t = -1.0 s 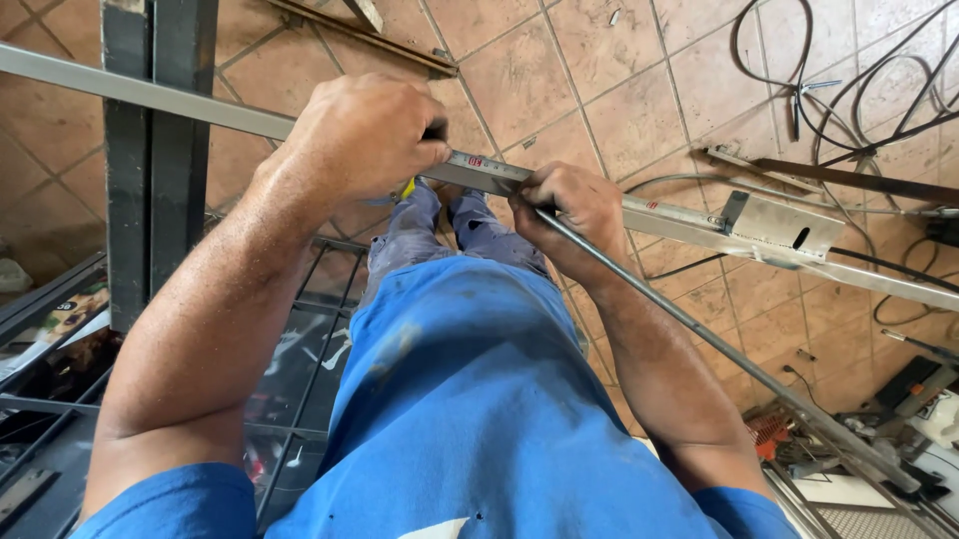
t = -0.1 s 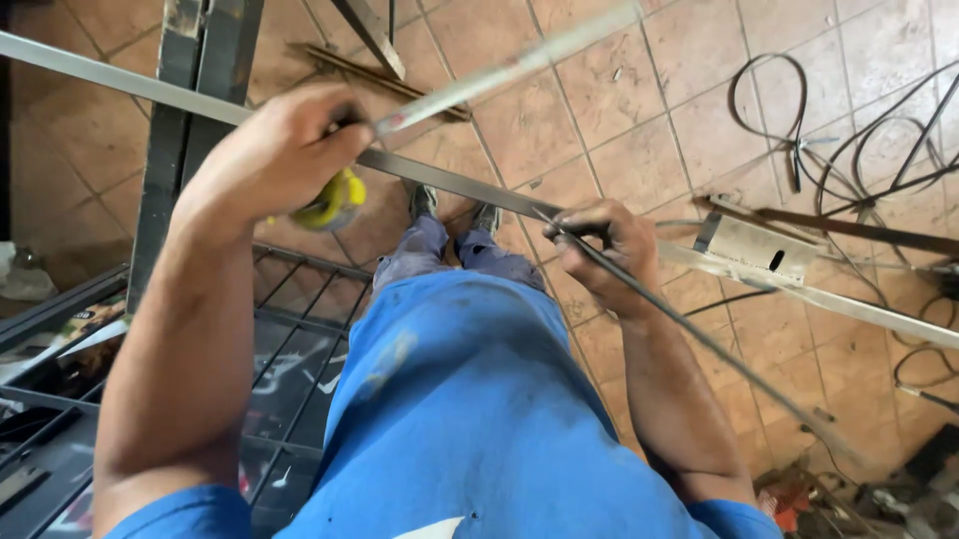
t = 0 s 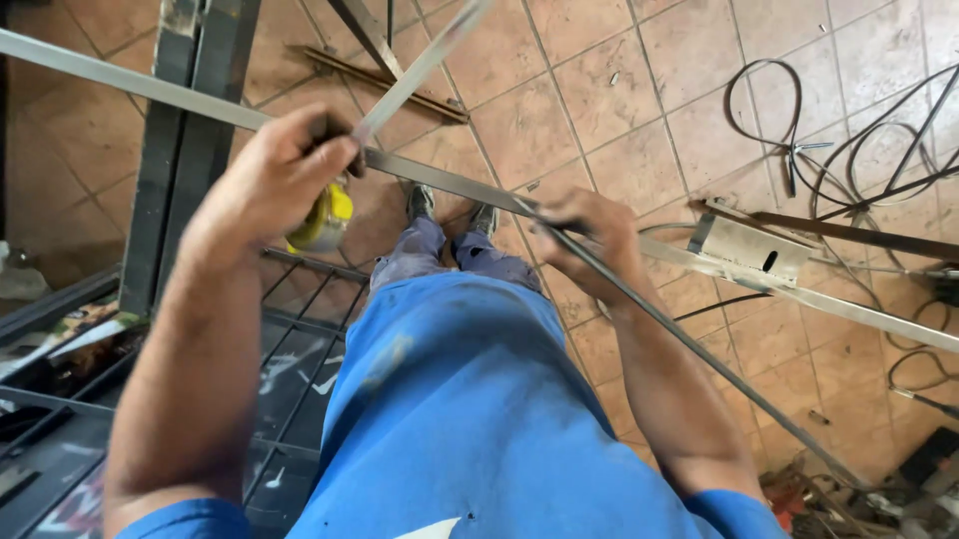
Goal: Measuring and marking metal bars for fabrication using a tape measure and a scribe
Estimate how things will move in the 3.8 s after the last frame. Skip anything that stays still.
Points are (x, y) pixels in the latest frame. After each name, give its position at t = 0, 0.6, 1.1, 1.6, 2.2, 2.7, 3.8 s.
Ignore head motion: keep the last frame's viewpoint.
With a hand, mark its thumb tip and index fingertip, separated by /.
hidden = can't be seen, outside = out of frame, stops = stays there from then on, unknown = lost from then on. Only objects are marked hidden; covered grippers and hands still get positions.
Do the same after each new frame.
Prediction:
yellow tape measure: (321, 219) (394, 273) (405, 269) (406, 261) (422, 293) (312, 273) (22, 99)
long thin metal scribe rod: (692, 344) (706, 300) (683, 302) (669, 303) (676, 322) (671, 350) (540, 347)
left hand: (351, 143)/(359, 159) (386, 215)/(399, 219) (398, 217)/(410, 220) (400, 209)/(414, 212) (433, 241)/(439, 230) (364, 239)/(357, 210) (81, 56)/(12, 28)
right hand: (534, 232)/(538, 223) (494, 199)/(503, 197) (485, 211)/(496, 214) (482, 214)/(499, 216) (556, 212)/(523, 201) (501, 245)/(506, 236) (489, 187)/(496, 186)

